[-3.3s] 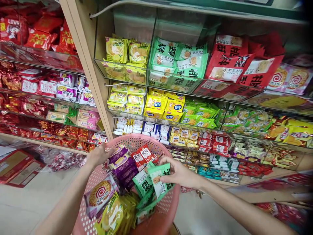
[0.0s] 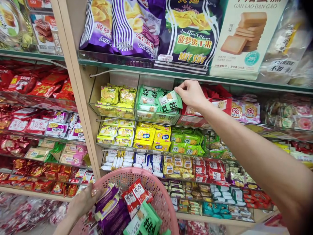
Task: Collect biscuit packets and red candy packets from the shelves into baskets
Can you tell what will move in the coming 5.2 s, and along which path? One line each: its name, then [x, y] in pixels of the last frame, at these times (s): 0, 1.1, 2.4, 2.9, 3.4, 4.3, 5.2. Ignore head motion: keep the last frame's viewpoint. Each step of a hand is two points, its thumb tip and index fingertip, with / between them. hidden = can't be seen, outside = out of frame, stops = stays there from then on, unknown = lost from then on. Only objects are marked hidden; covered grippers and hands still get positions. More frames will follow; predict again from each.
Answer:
pink plastic basket: [126, 209] outside hidden hidden [124, 218] outside outside
green biscuit packet: [170, 102] [166, 167] hidden hidden [142, 226] [144, 226] [143, 231]
green biscuit packet: hidden [170, 102] [170, 102] [167, 100] [167, 101] [167, 172] [155, 196]
left hand: [99, 191]/[94, 188] [106, 190]/[96, 188] unknown
right hand: [176, 89]/[178, 93] [170, 148]/[173, 152] [153, 186]/[151, 186] [177, 100]/[179, 104] [177, 103]/[177, 106] [179, 161]/[178, 163] [158, 182]/[151, 189]

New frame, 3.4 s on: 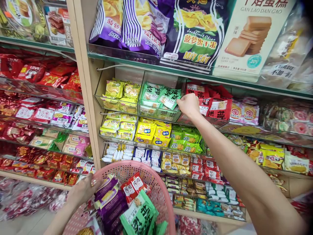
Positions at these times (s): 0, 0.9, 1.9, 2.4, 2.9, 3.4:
pink plastic basket: [122, 206] [117, 230] outside outside outside outside
green biscuit packet: [161, 228] [160, 234] [162, 234] [165, 233] outside [169, 234]
green biscuit packet: [138, 214] [140, 214] [139, 218] [139, 223] [139, 227] [139, 229]
green biscuit packet: [170, 98] [166, 164] [152, 187] [151, 189] [155, 208] [154, 217]
left hand: [101, 180]/[94, 178] [104, 179]/[95, 177] [103, 183]/[92, 182] [105, 183]/[93, 183] [106, 187]/[97, 185] [106, 188]/[96, 187]
right hand: [179, 101]/[179, 104] [178, 154]/[177, 156] [156, 174]/[149, 181] [153, 184]/[149, 180] [151, 221]/[145, 218] [137, 225]/[132, 215]

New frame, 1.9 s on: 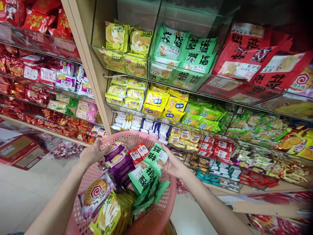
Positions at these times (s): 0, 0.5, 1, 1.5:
pink plastic basket: [125, 185] [127, 185] [131, 187] [131, 186]
green biscuit packet: [143, 176] [142, 180] [143, 182] [142, 183]
green biscuit packet: [156, 156] [155, 158] [157, 173] [155, 178]
right hand: [162, 145]/[154, 150] [157, 154]/[153, 150] [153, 183]/[147, 179] [140, 182]/[136, 174]

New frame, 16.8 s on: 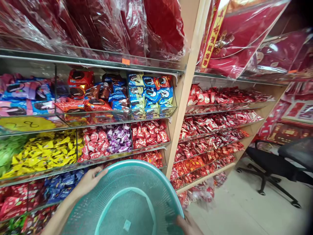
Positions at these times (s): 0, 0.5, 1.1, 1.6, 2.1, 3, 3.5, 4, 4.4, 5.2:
teal plastic basket: [125, 204] [127, 202] [128, 200] [135, 202] [132, 208] [133, 223] [135, 219] [151, 204] [154, 197] [154, 198]
red candy packet: hidden hidden hidden hidden hidden [132, 194] [136, 199] [143, 191] [148, 184] [149, 183]
left hand: [109, 170]/[103, 178] [111, 168]/[105, 175] [114, 164]/[111, 170] [121, 163]/[118, 167] [121, 161]/[118, 168] [126, 168]/[125, 171] [129, 171]/[126, 176] [139, 165]/[137, 169] [140, 161]/[138, 165] [141, 160]/[139, 165]
right hand: [177, 216]/[172, 218] [175, 173]/[173, 161] [165, 131]/[160, 128] [162, 131]/[157, 130] [167, 128]/[164, 128] [140, 188]/[139, 193] [144, 194]/[143, 197] unknown

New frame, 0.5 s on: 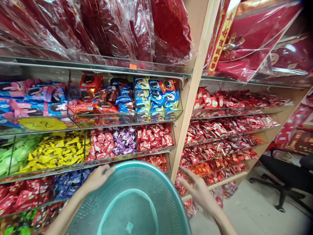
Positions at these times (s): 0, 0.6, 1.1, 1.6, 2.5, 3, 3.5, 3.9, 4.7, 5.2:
teal plastic basket: [130, 206] [131, 203] [137, 206] [135, 212] [135, 228] [137, 224] [154, 210] [158, 203] stops
red candy packet: hidden hidden hidden hidden [135, 198] [139, 203] [146, 195] [152, 188] stops
left hand: [115, 169]/[110, 176] [118, 166]/[115, 171] [125, 165]/[122, 169] [125, 163]/[122, 169] [130, 170]/[129, 173] [133, 173]/[130, 179] [143, 168]/[141, 172] [144, 164]/[142, 168] stops
right hand: [180, 179]/[178, 167] [170, 134]/[165, 132] [167, 134]/[162, 133] [173, 132]/[169, 132] [144, 192]/[142, 197] [147, 198]/[146, 202] unknown

